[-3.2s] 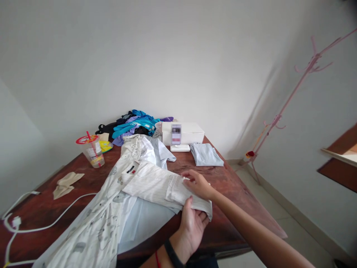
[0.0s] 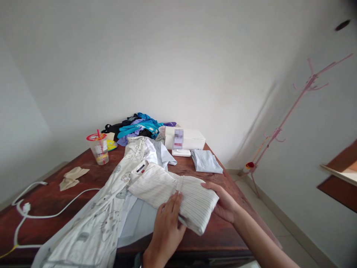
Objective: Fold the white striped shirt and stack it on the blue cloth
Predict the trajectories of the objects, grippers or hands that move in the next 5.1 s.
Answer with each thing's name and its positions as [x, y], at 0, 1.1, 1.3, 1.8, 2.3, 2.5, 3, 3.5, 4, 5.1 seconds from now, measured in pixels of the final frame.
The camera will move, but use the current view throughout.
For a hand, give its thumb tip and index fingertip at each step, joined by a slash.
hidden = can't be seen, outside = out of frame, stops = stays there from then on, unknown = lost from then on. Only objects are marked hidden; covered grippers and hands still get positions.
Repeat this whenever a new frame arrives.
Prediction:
white striped shirt: [175, 194] [156, 188] [156, 188] [159, 187] [159, 187] [167, 186] [190, 182] stops
left hand: [178, 220]/[182, 195] [154, 191]/[157, 188] [153, 199]/[151, 195] [155, 175]/[150, 163] [159, 170]/[155, 165] [168, 170]/[164, 162] [196, 171]/[194, 162] [192, 182]/[190, 169] [193, 182]/[188, 170] [192, 183]/[187, 169]
right hand: [201, 185]/[195, 189] [165, 175]/[162, 171] [165, 176]/[161, 173] [165, 179]/[166, 173] [171, 179]/[168, 173] [174, 177]/[170, 175] [195, 174]/[194, 167] [188, 176]/[186, 167] [190, 172]/[189, 165] [188, 172]/[186, 165]

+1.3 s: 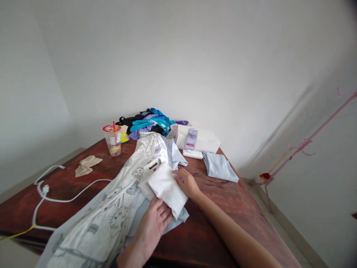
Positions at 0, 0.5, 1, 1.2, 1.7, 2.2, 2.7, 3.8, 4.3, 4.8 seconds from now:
white striped shirt: [166, 188] [170, 187] [169, 188] [178, 188] [202, 187] stops
left hand: [163, 200]/[161, 193] [168, 175]/[163, 161] [171, 170]/[166, 163] [181, 171]/[177, 161] [210, 176]/[208, 166] [205, 187]/[203, 172] [205, 187]/[200, 174] [204, 188]/[199, 172] [194, 178]/[188, 167] [192, 174]/[187, 163]
right hand: [176, 177]/[172, 173] [177, 180]/[177, 173] [183, 181]/[179, 174] [187, 180]/[181, 177] [208, 178]/[207, 171] [200, 179]/[198, 169] [203, 176]/[201, 168] [201, 176]/[199, 168] [199, 181]/[200, 172] [204, 180]/[208, 174]

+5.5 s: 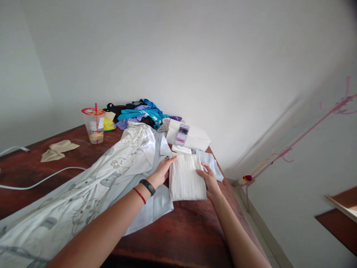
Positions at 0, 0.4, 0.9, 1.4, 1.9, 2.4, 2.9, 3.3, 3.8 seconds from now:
white striped shirt: [187, 177] [187, 177] [185, 179] [185, 180] [186, 180] [203, 172] [211, 161] [209, 162] [209, 163]
left hand: [178, 157]/[178, 160] [185, 164]/[187, 161] [185, 169]/[186, 162] [185, 169]/[186, 161] [186, 164]/[186, 161] [182, 165]/[182, 166] [184, 169]/[183, 171] stops
right hand: [197, 170]/[201, 165] [199, 170]/[198, 164] [197, 169]/[190, 165] [194, 173]/[191, 164] [195, 171]/[193, 163] [211, 164]/[212, 159] [214, 153]/[214, 151] [210, 156]/[211, 157] [220, 157]/[222, 156]

